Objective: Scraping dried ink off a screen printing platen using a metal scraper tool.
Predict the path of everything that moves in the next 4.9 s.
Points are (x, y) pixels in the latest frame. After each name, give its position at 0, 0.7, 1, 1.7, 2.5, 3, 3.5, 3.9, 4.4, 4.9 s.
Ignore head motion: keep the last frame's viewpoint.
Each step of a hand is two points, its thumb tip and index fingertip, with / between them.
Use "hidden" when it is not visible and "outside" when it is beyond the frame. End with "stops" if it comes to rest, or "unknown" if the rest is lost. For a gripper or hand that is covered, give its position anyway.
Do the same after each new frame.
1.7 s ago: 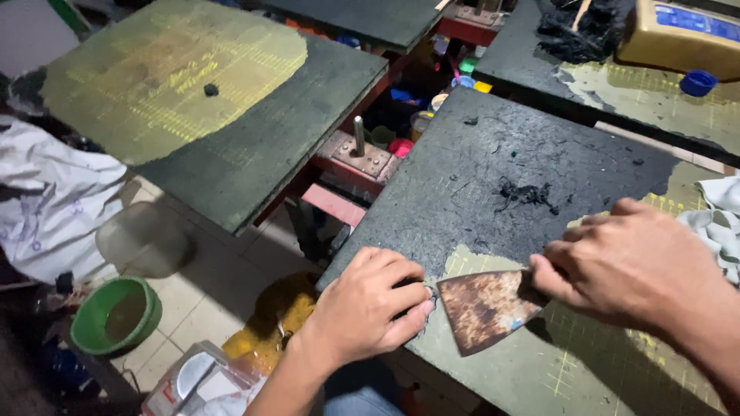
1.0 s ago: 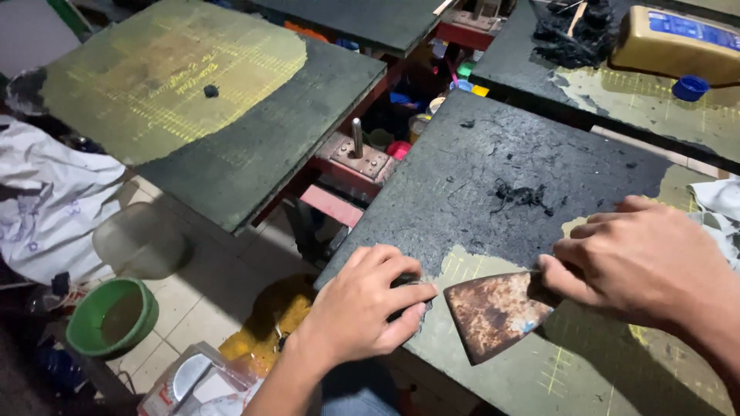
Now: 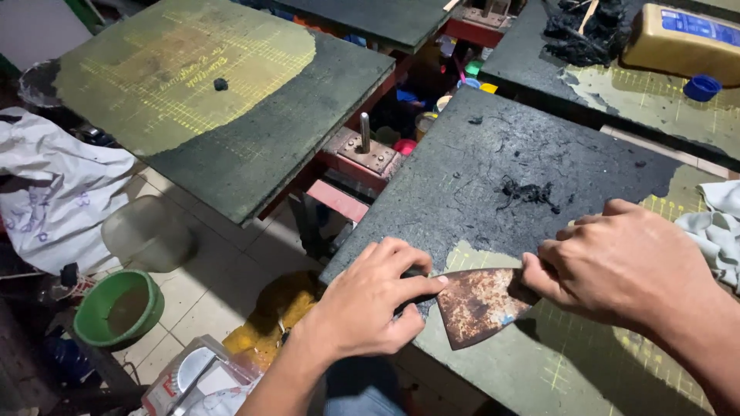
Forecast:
rusty metal scraper: (509, 296) (537, 294) (519, 332) (520, 337) (521, 335) (514, 336) (516, 341) (520, 328) stops
left hand: (412, 309)/(441, 286) (413, 309)/(438, 287) (418, 309)/(432, 297) (417, 311)/(429, 296) (421, 328)/(443, 310) (412, 324)/(436, 307) (410, 327)/(437, 313) (411, 322)/(439, 304) stops
right hand: (524, 267)/(591, 292) (546, 274)/(612, 291) outside/(516, 311) (568, 365)/(530, 324) (573, 377)/(534, 323) (562, 384)/(524, 318) (567, 372)/(524, 327) (574, 355)/(531, 313) (565, 372)/(525, 318) (568, 364)/(526, 314)

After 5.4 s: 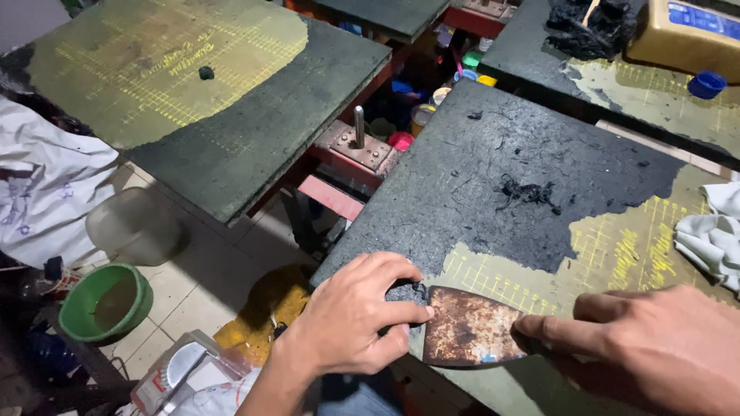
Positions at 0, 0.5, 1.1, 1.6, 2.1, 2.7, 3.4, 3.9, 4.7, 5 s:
rusty metal scraper: (506, 333) (513, 329) (504, 330) (536, 275) (505, 202) (491, 212) (487, 216) (483, 216) (488, 209) (480, 209)
left hand: (402, 328)/(425, 314) (402, 327)/(429, 315) (421, 339)/(424, 292) (405, 292)/(405, 298) (435, 274)/(432, 282) (406, 315)/(416, 297) (415, 309)/(418, 297) (416, 311)/(408, 299) (417, 314)/(423, 285) (417, 313)/(419, 288)
right hand: (561, 367)/(518, 314) (568, 352)/(523, 314) (589, 365)/(511, 313) (612, 285)/(601, 204) (522, 117)/(499, 123) (521, 123)/(495, 135) (514, 129)/(490, 142) (505, 134)/(489, 143) (517, 118)/(496, 132) (503, 125)/(485, 137)

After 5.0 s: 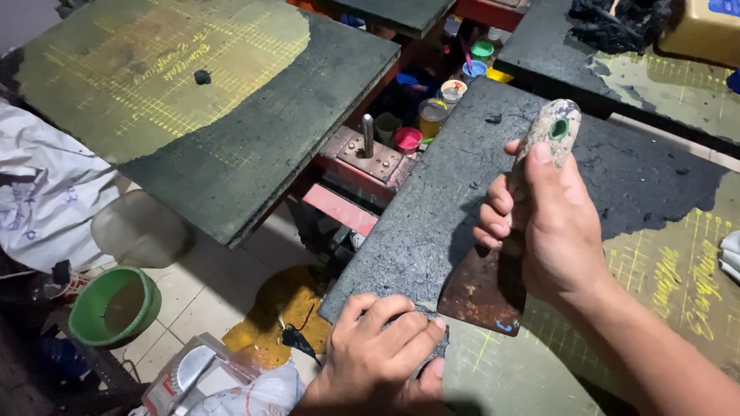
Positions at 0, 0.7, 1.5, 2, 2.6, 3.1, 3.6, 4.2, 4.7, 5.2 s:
rusty metal scraper: (509, 237) (505, 240) (504, 234) (499, 238) (505, 240) (498, 238) (497, 245) (510, 238) (498, 246) (499, 257)
left hand: (441, 360)/(440, 325) (444, 362)/(439, 331) (446, 288)/(444, 288) (441, 295)/(434, 297) (439, 293)/(431, 297) (445, 294)/(433, 295) (442, 299)/(418, 303) (452, 290)/(446, 289) (447, 299)/(432, 301) (446, 306)/(418, 315)
right hand: (537, 143)/(513, 154) (525, 147)/(506, 159) (525, 141)/(505, 156) (512, 153)/(496, 161) (539, 137)/(503, 154) (520, 147)/(492, 160) (505, 160)/(487, 170) (543, 135)/(509, 157) (518, 148)/(492, 167) (516, 162)/(496, 183)

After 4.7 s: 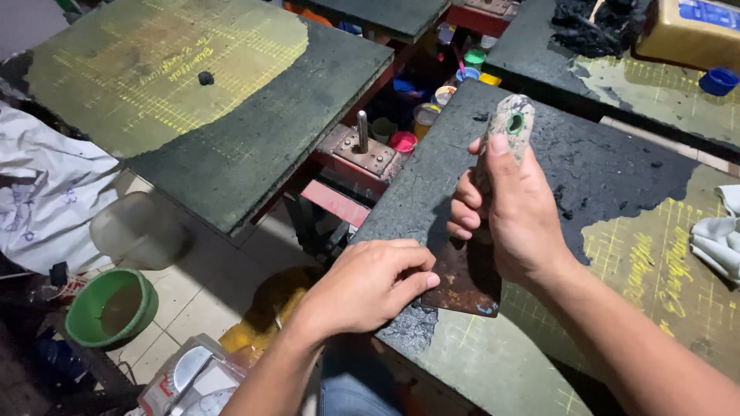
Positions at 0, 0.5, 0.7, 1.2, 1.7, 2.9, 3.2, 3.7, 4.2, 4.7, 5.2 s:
rusty metal scraper: (480, 225) (480, 235) (490, 228) (484, 233) (478, 246) (511, 219) (515, 218) (498, 232) (489, 240) (485, 249) (501, 228)
left hand: (435, 277)/(421, 281) (433, 284)/(408, 294) (438, 276)/(430, 285) (433, 285)/(417, 289) (430, 293)/(408, 300) (391, 243)/(399, 225) (421, 251)/(406, 193) (436, 285)/(442, 264) (439, 299)/(424, 305) (434, 310)/(422, 309) (442, 288)/(437, 289)
right hand: (495, 134)/(474, 153) (493, 147)/(477, 167) (523, 125)/(492, 146) (507, 147)/(484, 165) (498, 150)/(476, 173) (556, 118)/(529, 138) (559, 119)/(534, 143) (517, 133)/(503, 157) (506, 148)/(487, 167) (495, 162)/(481, 178) (526, 136)/(505, 160)

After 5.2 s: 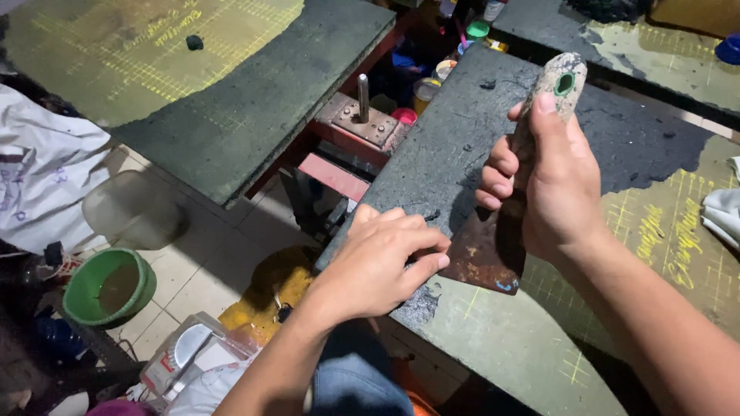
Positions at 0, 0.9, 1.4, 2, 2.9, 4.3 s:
rusty metal scraper: (511, 194) (503, 192) (499, 196) (488, 199) (486, 202) (479, 210)
left hand: (446, 258)/(441, 260) (438, 254)/(427, 265) (433, 258)/(421, 269) (423, 263)/(405, 270) (423, 270)/(398, 277) (427, 272)/(409, 277)
right hand: (543, 92)/(517, 121) (527, 97)/(504, 119) (511, 103)/(495, 126) (496, 106)/(488, 130) (479, 123)/(490, 148) (481, 121)/(484, 148)

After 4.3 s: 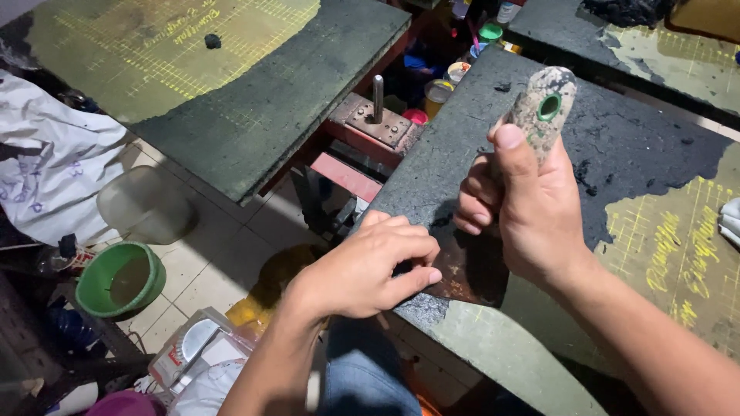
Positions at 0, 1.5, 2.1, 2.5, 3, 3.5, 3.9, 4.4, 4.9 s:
left hand: (439, 275)/(421, 279) (437, 279)/(409, 284) (437, 281)/(403, 284) (438, 274)/(414, 280) (435, 287)/(402, 286) (437, 266)/(420, 275) (434, 281)/(406, 286) (433, 290)/(399, 288) (439, 271)/(422, 278)
right hand: (500, 125)/(501, 152) (515, 123)/(493, 146) (516, 114)/(490, 142) (526, 114)/(496, 141) (519, 136)/(489, 159) (549, 99)/(510, 127) (523, 127)/(497, 149) (513, 133)/(485, 157) (542, 107)/(510, 133)

